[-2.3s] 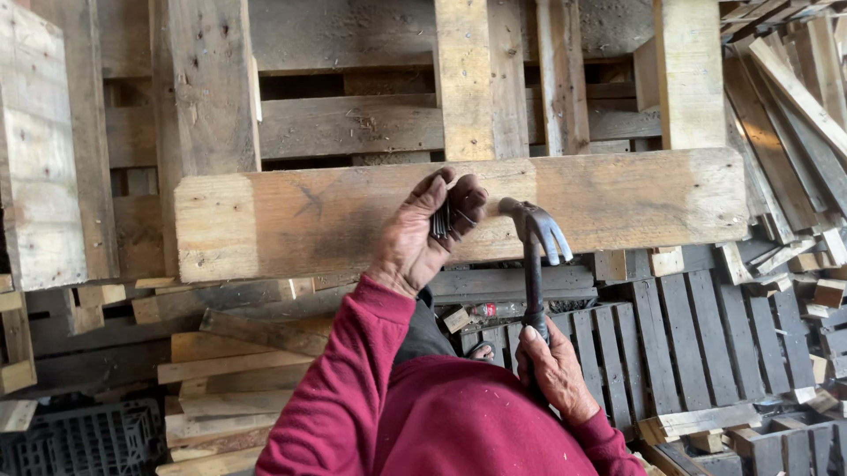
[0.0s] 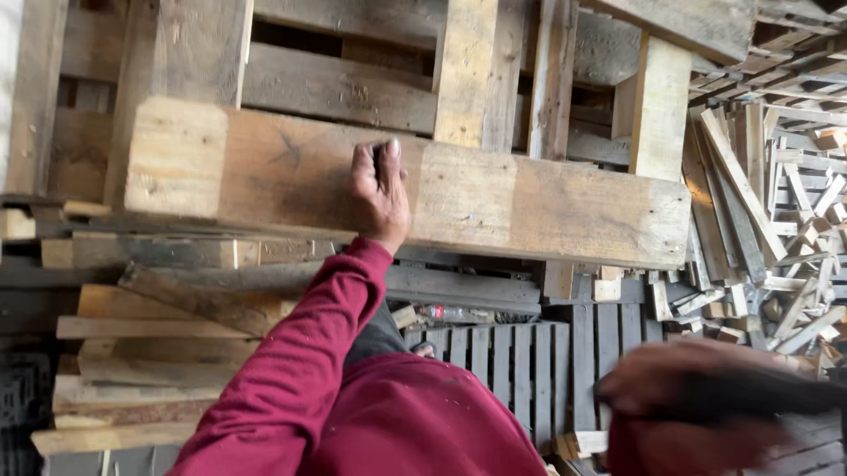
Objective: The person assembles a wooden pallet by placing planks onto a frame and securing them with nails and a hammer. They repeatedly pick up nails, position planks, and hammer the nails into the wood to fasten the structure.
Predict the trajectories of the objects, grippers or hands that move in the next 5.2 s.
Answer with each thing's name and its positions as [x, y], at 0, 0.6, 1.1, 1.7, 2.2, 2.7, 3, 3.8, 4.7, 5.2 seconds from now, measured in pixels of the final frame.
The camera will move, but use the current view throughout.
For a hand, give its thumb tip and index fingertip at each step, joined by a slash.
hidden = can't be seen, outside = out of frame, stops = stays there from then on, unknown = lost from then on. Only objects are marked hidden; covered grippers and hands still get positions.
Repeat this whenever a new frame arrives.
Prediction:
claw hammer with black wrapped grip: [781, 394] [777, 374] [742, 398] [533, 260] [494, 266] [485, 243] [479, 166] [520, 114] stops
handful of dark nails: [379, 161] [371, 155] [386, 171] [385, 159] [356, 174] [326, 103] [274, 105] hidden [330, 44] hidden
wide weathered plank with cracked end: [688, 21] [688, 21] [688, 21] [688, 21] [688, 21] [688, 21] [688, 21] outside outside outside
left hand: [393, 147]/[397, 154] [388, 145]/[389, 155] [412, 157]/[407, 164] [408, 154]/[412, 166] [375, 161]/[381, 161] [338, 96]/[341, 97] [277, 79]/[288, 71] outside [347, 22]/[331, 44] outside
right hand: [696, 385]/[659, 359] [728, 396]/[672, 383] [597, 334]/[599, 311] [509, 292]/[503, 307] [497, 318]/[495, 325] [482, 274]/[495, 273] [513, 221]/[536, 201] [690, 95]/[712, 81] [740, 87]/[731, 81] outside

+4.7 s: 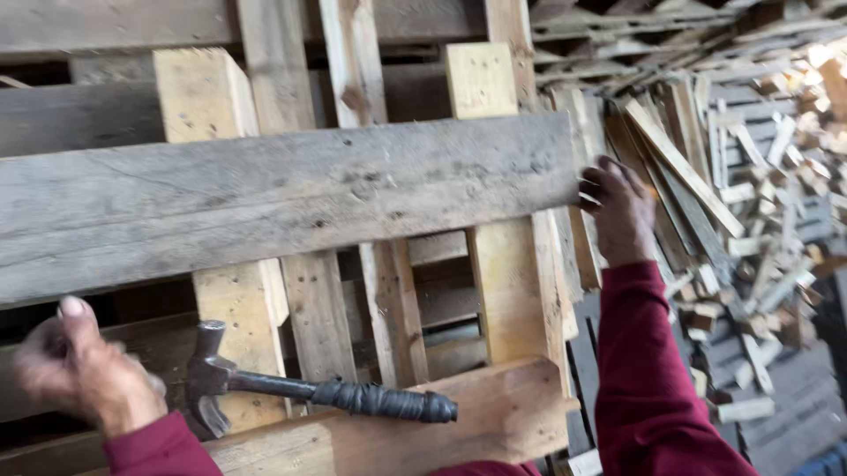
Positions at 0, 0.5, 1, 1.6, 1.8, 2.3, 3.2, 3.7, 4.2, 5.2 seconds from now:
wide weathered plank with cracked end: [232, 201] [285, 36] outside [178, 137] [184, 141] [252, 131] [289, 97] [300, 97] [285, 101] [231, 91]
left hand: [72, 307]/[68, 329] [137, 116]/[74, 105] unknown
right hand: [609, 175]/[601, 163] outside [328, 197]/[317, 163] [512, 139]/[536, 97] [511, 138]/[516, 116] [498, 119]/[497, 97] [492, 127]/[489, 105] [461, 184]/[482, 140] [470, 179]/[496, 137] [494, 120]/[503, 82]

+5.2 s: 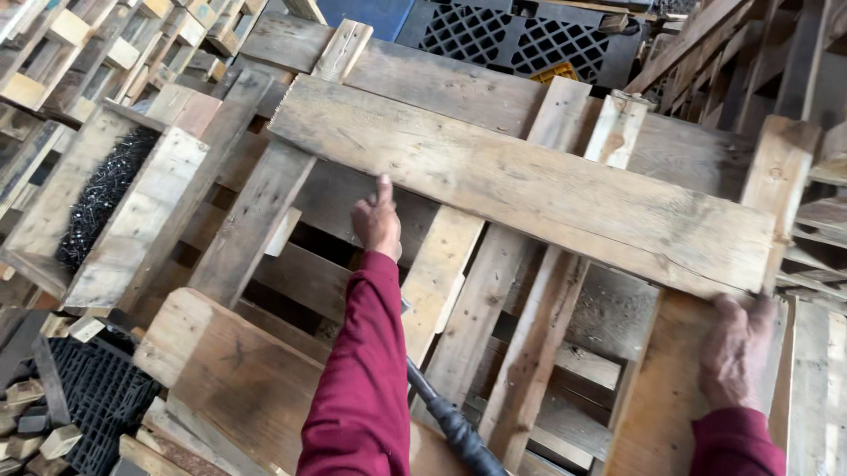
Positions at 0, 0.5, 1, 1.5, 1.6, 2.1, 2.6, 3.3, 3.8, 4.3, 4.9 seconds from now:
claw hammer with black wrapped grip: [426, 393] [426, 393] [426, 393] [417, 396] [428, 405] [669, 421] [748, 415] [782, 394] outside outside outside
handful of dark nails: hidden hidden hidden [431, 282] [448, 300] [555, 306] [706, 217] [724, 231] hidden hidden hidden
wide weathered plank with cracked end: [496, 178] [484, 169] [478, 169] [478, 182] stops
left hand: [387, 172]/[387, 194] [395, 172]/[405, 190] [393, 169]/[409, 188] [421, 253]/[441, 251] [441, 265]/[464, 260] [553, 255]/[578, 254] [731, 225]/[726, 224] [754, 236]/[745, 239] [756, 251]/[748, 248] [739, 206]/[741, 207] [731, 232]/[710, 230]
right hand: [725, 300]/[753, 270] [732, 310]/[735, 296] [740, 311]/[766, 294] outside/[479, 411] outside/[478, 421] outside/[645, 464] outside/[703, 472] [737, 469]/[729, 461] [822, 416]/[783, 428] [832, 416]/[793, 435] outside/[753, 472]

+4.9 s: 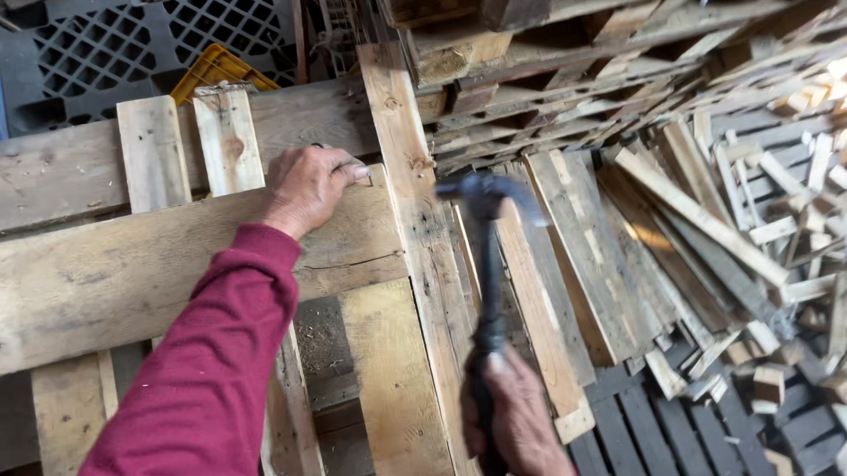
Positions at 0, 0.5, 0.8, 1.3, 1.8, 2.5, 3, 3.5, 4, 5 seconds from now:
claw hammer with black wrapped grip: [488, 291] [476, 241] [534, 241] [820, 242] [550, 231] [351, 308] [248, 389] [193, 412] [170, 394] outside
handful of dark nails: hidden [265, 153] [283, 149] [270, 156] [265, 170] outside outside outside outside hidden
left hand: [367, 167]/[358, 172] [266, 129]/[277, 142] [284, 135]/[279, 135] [261, 128]/[276, 133] [240, 158]/[260, 155] [94, 459]/[115, 436] outside outside outside outside
right hand: [497, 353]/[477, 366] [484, 296]/[488, 323] outside/[772, 389] outside/[774, 317] [482, 348]/[473, 332] [333, 389]/[346, 388] outside outside outside/[149, 467] outside

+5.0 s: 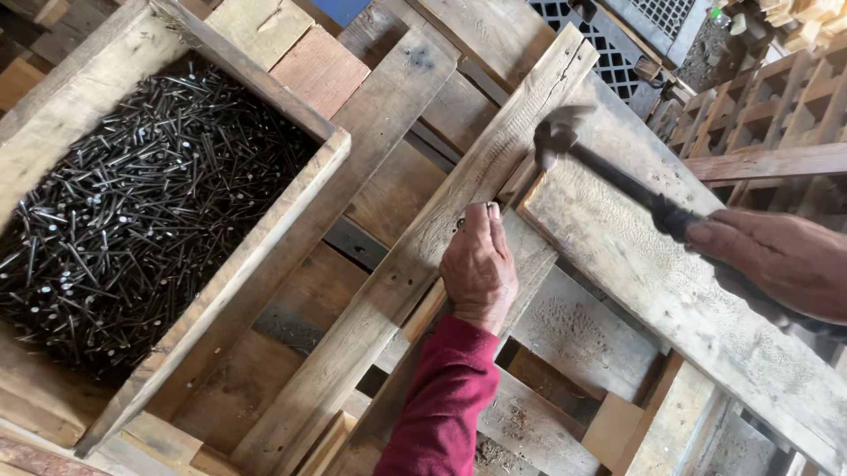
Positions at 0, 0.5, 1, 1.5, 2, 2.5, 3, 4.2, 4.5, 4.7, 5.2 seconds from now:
claw hammer with black wrapped grip: [635, 189] [620, 171] [639, 311] [509, 412] [568, 346] [554, 384] [565, 358] [609, 307] [620, 297] [657, 287] [714, 253]
left hand: [496, 209]/[489, 218] [510, 221]/[503, 224] [527, 166]/[531, 165] [611, 149]/[582, 156] [613, 152]/[586, 152] [612, 153]/[586, 154] [613, 154]/[589, 154] [607, 157]/[604, 151] [605, 160]/[593, 163] [600, 163]/[582, 169] [604, 165]/[589, 168]
right hand: [690, 226]/[708, 255] [671, 195]/[697, 221] [652, 389]/[652, 366] outside/[526, 462] [609, 401]/[619, 370] [591, 427]/[602, 394] [605, 401]/[619, 375] [602, 354]/[589, 350] [610, 348]/[598, 347] [643, 347]/[624, 340] [676, 309]/[653, 306]

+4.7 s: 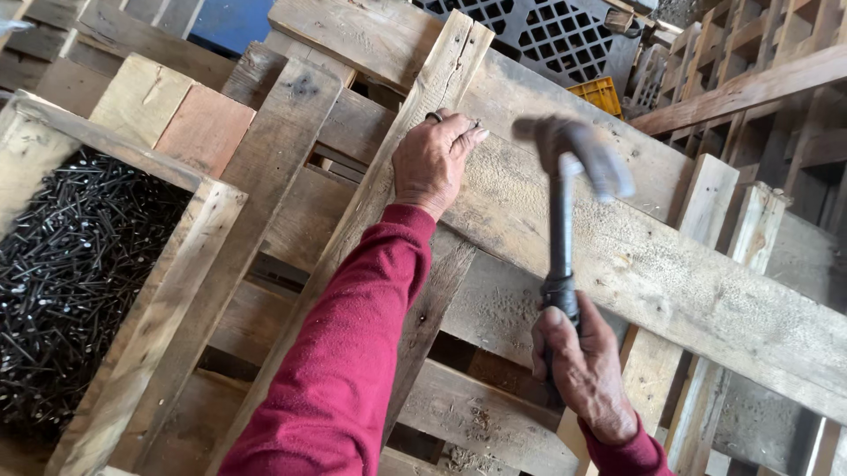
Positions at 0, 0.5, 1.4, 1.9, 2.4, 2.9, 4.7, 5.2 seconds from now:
claw hammer with black wrapped grip: [560, 245] [588, 197] hidden hidden [772, 189] [611, 267] [725, 264] outside
handful of dark nails: hidden hidden hidden hidden hidden [379, 129] [401, 204] hidden
left hand: [479, 130]/[469, 140] [483, 131]/[473, 137] [407, 108]/[409, 118] [409, 110]/[393, 115] [410, 103]/[410, 114] [360, 116]/[380, 118] [416, 179]/[423, 170] [370, 158]/[384, 170]
right hand: [550, 312]/[542, 308] [556, 266]/[548, 267] [838, 335]/[741, 309] outside [642, 267]/[606, 266] [580, 332]/[563, 323] [666, 372]/[639, 352] [769, 350]/[693, 341]

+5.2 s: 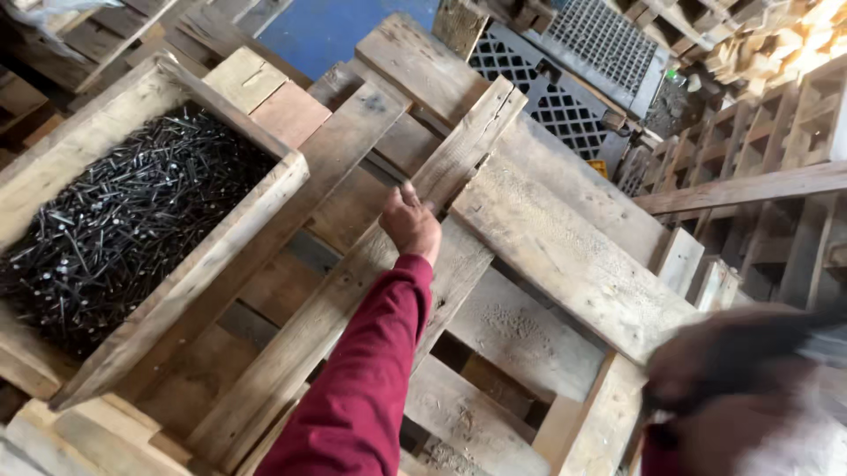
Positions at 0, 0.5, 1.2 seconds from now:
claw hammer with black wrapped grip: [781, 344] [789, 316] [555, 322]
right hand: [708, 356]/[655, 349] [682, 337]/[660, 333] [540, 356]/[531, 357]

